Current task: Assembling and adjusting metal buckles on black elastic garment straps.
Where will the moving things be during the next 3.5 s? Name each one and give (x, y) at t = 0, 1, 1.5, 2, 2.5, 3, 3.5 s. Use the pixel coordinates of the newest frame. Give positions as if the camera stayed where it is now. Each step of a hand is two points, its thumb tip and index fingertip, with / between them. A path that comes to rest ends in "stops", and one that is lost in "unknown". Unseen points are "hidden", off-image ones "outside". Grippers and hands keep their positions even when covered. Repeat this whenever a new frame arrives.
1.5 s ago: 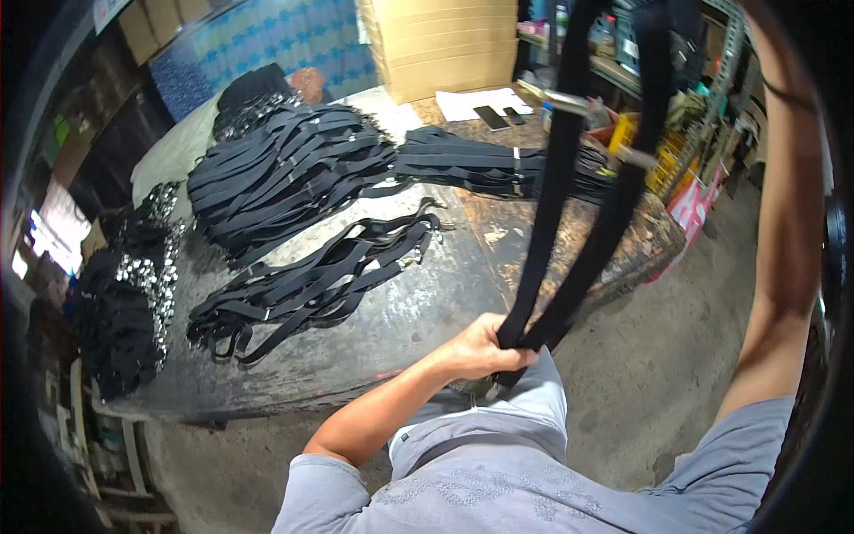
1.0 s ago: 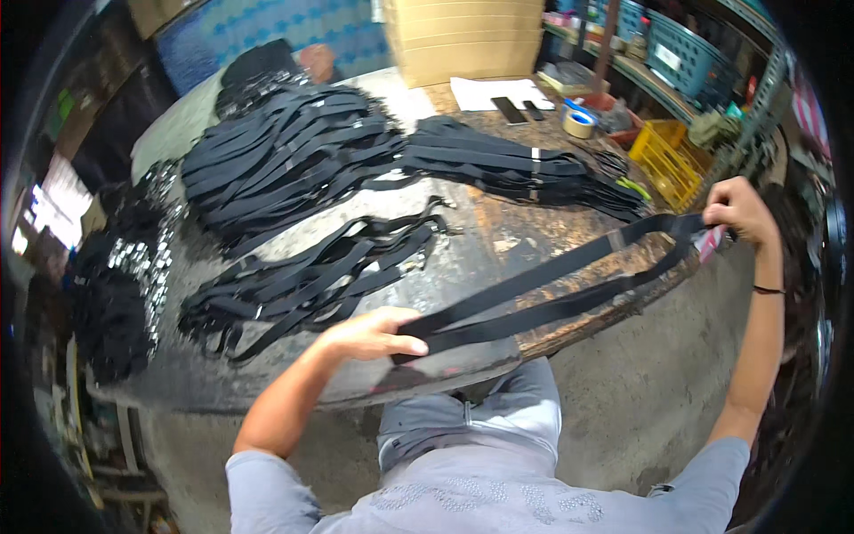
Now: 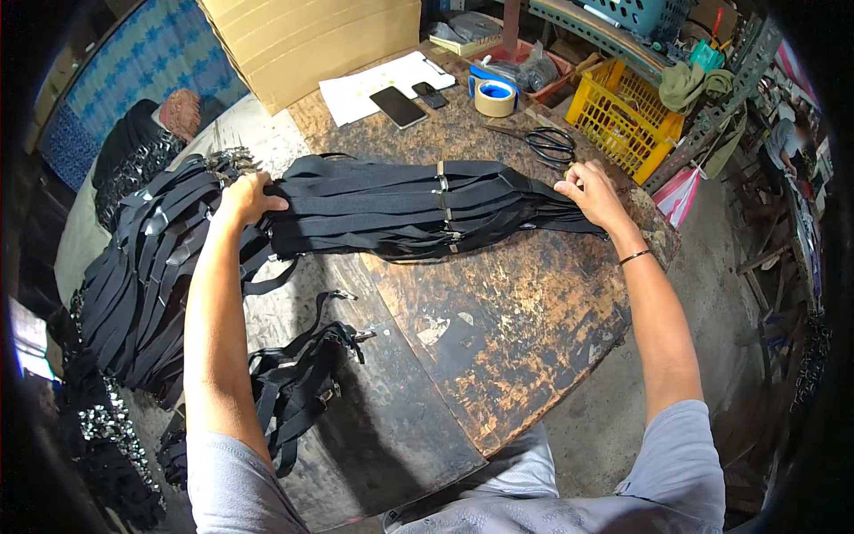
black elastic suspenders: hidden (267, 445) (259, 460) (288, 521) (170, 461) (265, 524) (384, 444)
left hand: (281, 208)/(265, 187) (247, 475)/(201, 471) (228, 475)/(181, 475) (296, 493)/(248, 480) (143, 447)/(123, 434) (159, 523)/(140, 504) (289, 499)/(252, 473)
right hand: (556, 186)/(574, 187) (307, 385)/(303, 378) (306, 432)/(290, 419) outside (353, 486)/(391, 472) (581, 310)/(583, 317) (519, 352)/(539, 334)

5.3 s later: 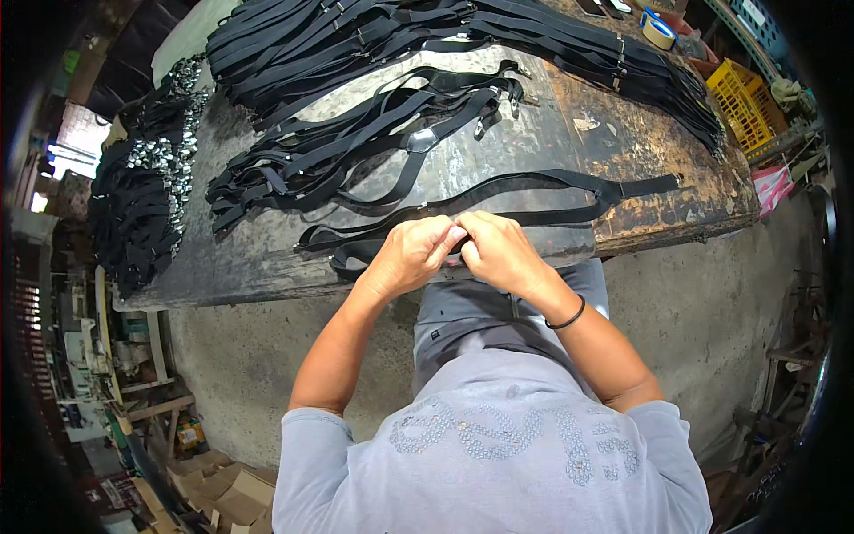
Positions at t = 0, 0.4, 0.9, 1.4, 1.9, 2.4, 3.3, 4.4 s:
black elastic suspenders: (494, 207) (485, 202) (510, 190) (510, 222) (519, 219) (542, 216) (533, 213) (527, 191)
left hand: (460, 231)/(452, 235) (465, 259)/(456, 221) (448, 246)/(441, 216) (435, 250)/(422, 221) (490, 254)/(489, 202) (536, 232)/(536, 205) (535, 232)/(539, 207) (556, 222)/(550, 196)
right hand: (469, 240)/(460, 227) (477, 244)/(470, 211) (476, 242)/(474, 220) (538, 233)/(539, 210) (550, 234)/(553, 211) (649, 188)/(646, 172) (552, 231)/(554, 212) (563, 209)/(564, 211)

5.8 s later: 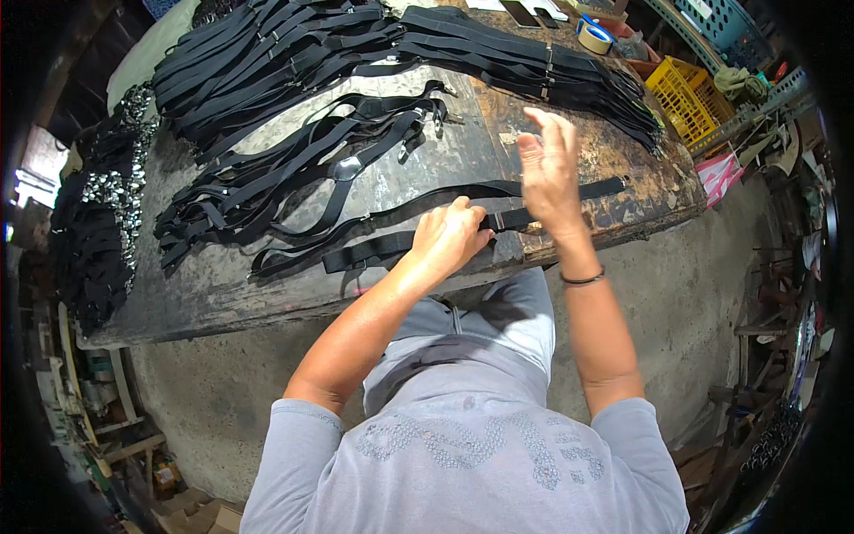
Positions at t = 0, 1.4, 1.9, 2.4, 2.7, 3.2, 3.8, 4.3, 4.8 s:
black elastic suspenders: (460, 207) (404, 279) (369, 272) (438, 244) (453, 238) (433, 217) (422, 192) (420, 209) (408, 210)
left hand: (488, 237)/(477, 218) (300, 345)/(290, 336) (193, 334)/(190, 332) (295, 267)/(274, 268) (282, 218)/(276, 199) (349, 231)/(352, 201) (394, 231)/(376, 196) (405, 247)/(396, 211) (399, 231)/(388, 197)
right hand: (521, 133)/(531, 111) (483, 177)/(493, 146) (487, 177)/(491, 144) (491, 165)/(491, 143) (573, 168)/(574, 153) (572, 193)/(576, 175) (478, 191)/(471, 170) (412, 223)/(403, 211) (422, 216)/(411, 179)

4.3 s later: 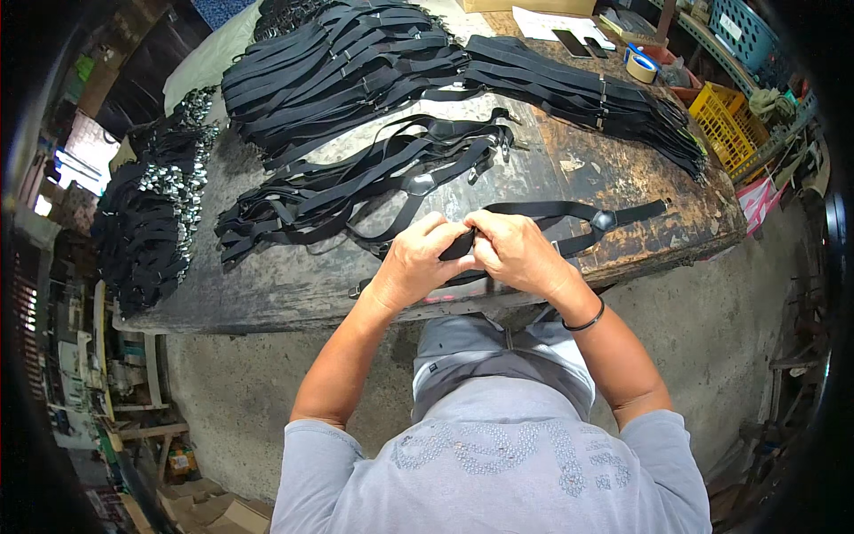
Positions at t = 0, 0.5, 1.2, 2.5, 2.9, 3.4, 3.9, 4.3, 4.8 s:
black elastic suspenders: (487, 227) (477, 227) (474, 219) (515, 215) (533, 212) (536, 218) (529, 221) (502, 240) (501, 237)
left hand: (471, 262)/(465, 227) (467, 247)/(459, 214) (452, 237)/(446, 206) (474, 218)/(475, 179) (529, 220)/(527, 203) (529, 223)/(528, 206) (532, 220)/(530, 203) (535, 224)/(532, 208) (539, 216)/(534, 203)
right hand: (480, 239)/(472, 228) (489, 233)/(481, 199) (470, 232)/(466, 200) (541, 220)/(541, 203) (590, 199)/(593, 179) (723, 196)/(698, 177) (684, 165)/(663, 182) (723, 216)/(681, 179) (725, 208)/(680, 170)

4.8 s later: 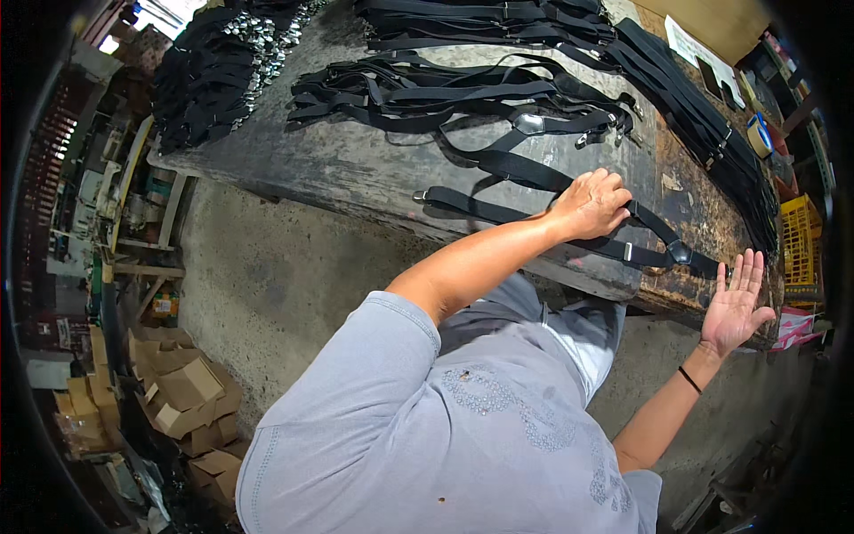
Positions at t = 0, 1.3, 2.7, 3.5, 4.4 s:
black elastic suspenders: (580, 214) (579, 215) (614, 214) stops
right hand: (778, 313)/(757, 253) (767, 319)/(746, 261) (640, 220)/(644, 203) (631, 217)/(636, 218) (641, 217)/(637, 219)

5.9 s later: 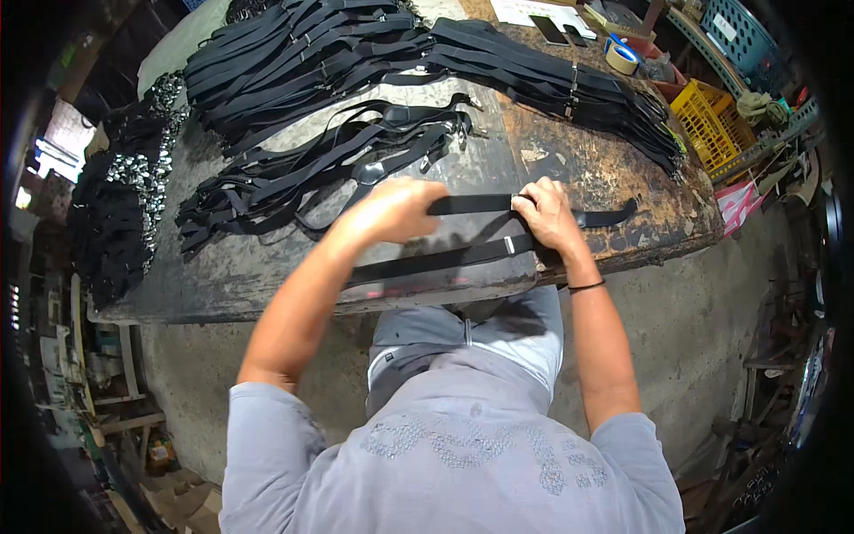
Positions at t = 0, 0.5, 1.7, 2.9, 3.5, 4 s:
black elastic suspenders: (478, 208) (475, 212) (433, 225) (351, 256) (452, 226) (459, 205)
left hand: (434, 222)/(441, 200) (405, 203)/(406, 178) (343, 194)/(368, 221) (155, 327)/(156, 326) (315, 260)/(307, 254) (375, 181)/(370, 162)
right hand: (515, 202)/(522, 200) (523, 185)/(534, 187) (472, 164)/(484, 136) (495, 151)/(502, 126) (520, 143)/(524, 132) (576, 157)/(580, 143)

